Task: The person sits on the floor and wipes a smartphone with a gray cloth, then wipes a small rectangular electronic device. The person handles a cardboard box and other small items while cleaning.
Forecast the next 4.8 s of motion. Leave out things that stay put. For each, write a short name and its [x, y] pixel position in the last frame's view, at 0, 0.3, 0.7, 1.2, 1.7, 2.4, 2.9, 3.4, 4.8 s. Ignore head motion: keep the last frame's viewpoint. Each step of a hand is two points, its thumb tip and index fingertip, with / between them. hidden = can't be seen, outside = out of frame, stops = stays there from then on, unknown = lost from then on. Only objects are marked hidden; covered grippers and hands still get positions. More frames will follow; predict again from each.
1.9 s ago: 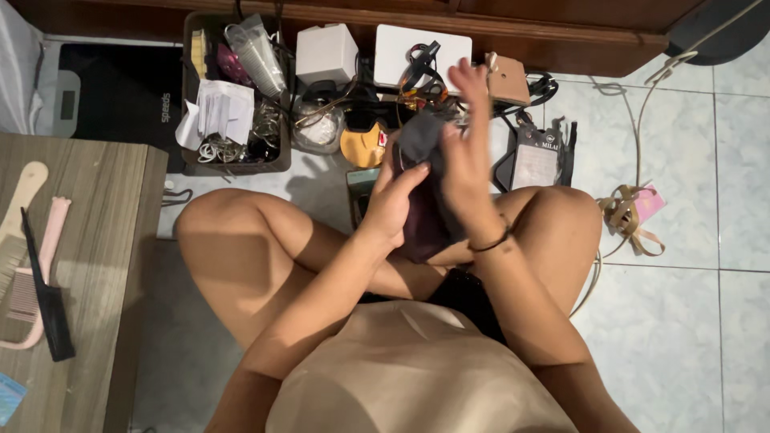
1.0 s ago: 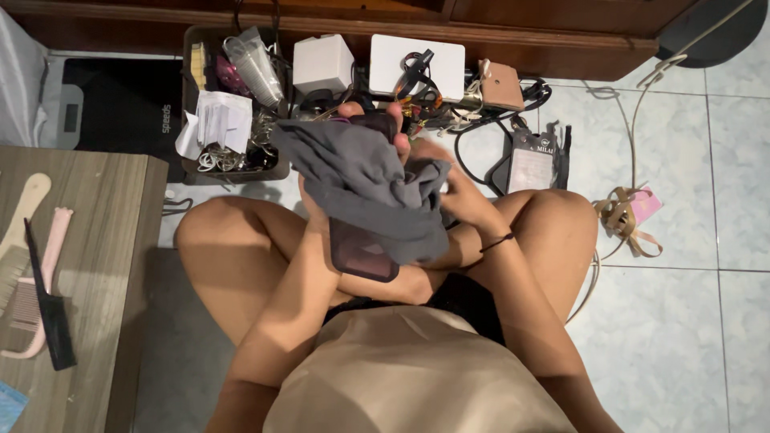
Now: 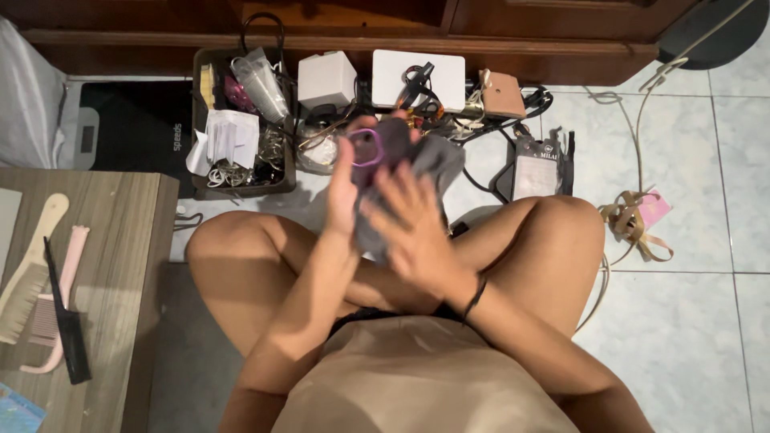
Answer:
purple smartphone: [379, 168] [383, 166] [399, 199] [384, 185] [370, 171] [373, 168] [375, 164] [399, 176] [408, 207]
gray cloth: [423, 180] [424, 183] [415, 158] [434, 194] [403, 208] [413, 210] [405, 268] [452, 227] [445, 277]
left hand: [344, 140]/[379, 124] [345, 141]/[375, 113] [372, 153]/[397, 117] [428, 170]/[407, 122] [333, 151]/[362, 116] [393, 179]/[394, 136] [360, 159]/[353, 94] [381, 160]/[389, 98] [394, 227]/[382, 205]
right hand: [390, 234]/[367, 196] [385, 230]/[372, 182] [418, 166]/[420, 116] [446, 176]/[428, 164] [404, 244]/[384, 214] [407, 173]/[426, 158] [412, 265]/[411, 250] [463, 191]/[467, 168] [433, 219]/[428, 201]

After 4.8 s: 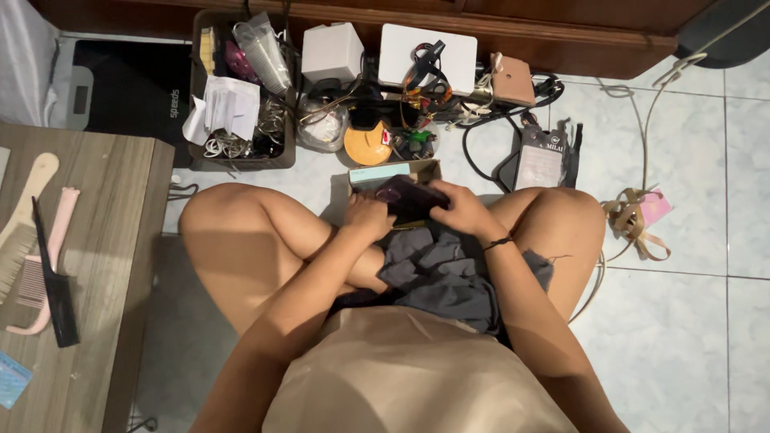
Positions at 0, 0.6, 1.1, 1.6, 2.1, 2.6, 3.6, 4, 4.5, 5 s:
purple smartphone: [410, 197] [409, 197] [406, 212] [412, 203] [405, 209] [398, 215] stops
pinkish-tan wallet: [513, 79] [513, 79] [513, 79] [513, 79] [513, 79] [549, 52] [393, 168] [399, 163] [404, 168] [397, 163]
left hand: [394, 217]/[383, 194] [390, 225]/[382, 195] [373, 187]/[380, 187] [390, 228]/[392, 194] [399, 228]/[401, 210] [401, 222]/[401, 216] [379, 184]/[371, 159] [380, 189]/[371, 155] [388, 193]/[376, 156] [391, 188]/[371, 148]
right hand: [435, 211]/[430, 193] [433, 208]/[427, 191] [428, 217]/[418, 198] [418, 221]/[406, 205] [528, 93]/[525, 101] [551, 92]/[557, 91] [425, 188]/[428, 165] [413, 185]/[432, 147] [420, 184]/[436, 151] [413, 187]/[424, 151]

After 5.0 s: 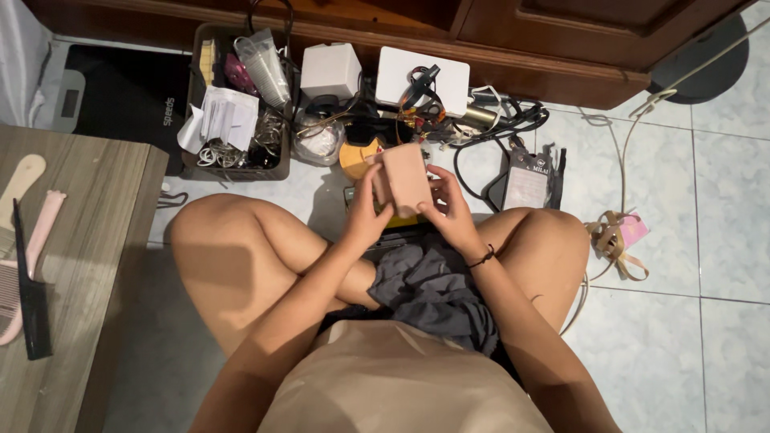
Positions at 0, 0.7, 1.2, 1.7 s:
pinkish-tan wallet: [404, 179] [385, 227] [398, 232] [407, 227]
left hand: [395, 203]/[377, 163] [383, 198]/[388, 186] [406, 241]/[395, 223] [384, 245]/[392, 229]
right hand: [418, 204]/[430, 168] [391, 239]/[385, 227] [419, 220]/[418, 209] [537, 165]/[557, 159]

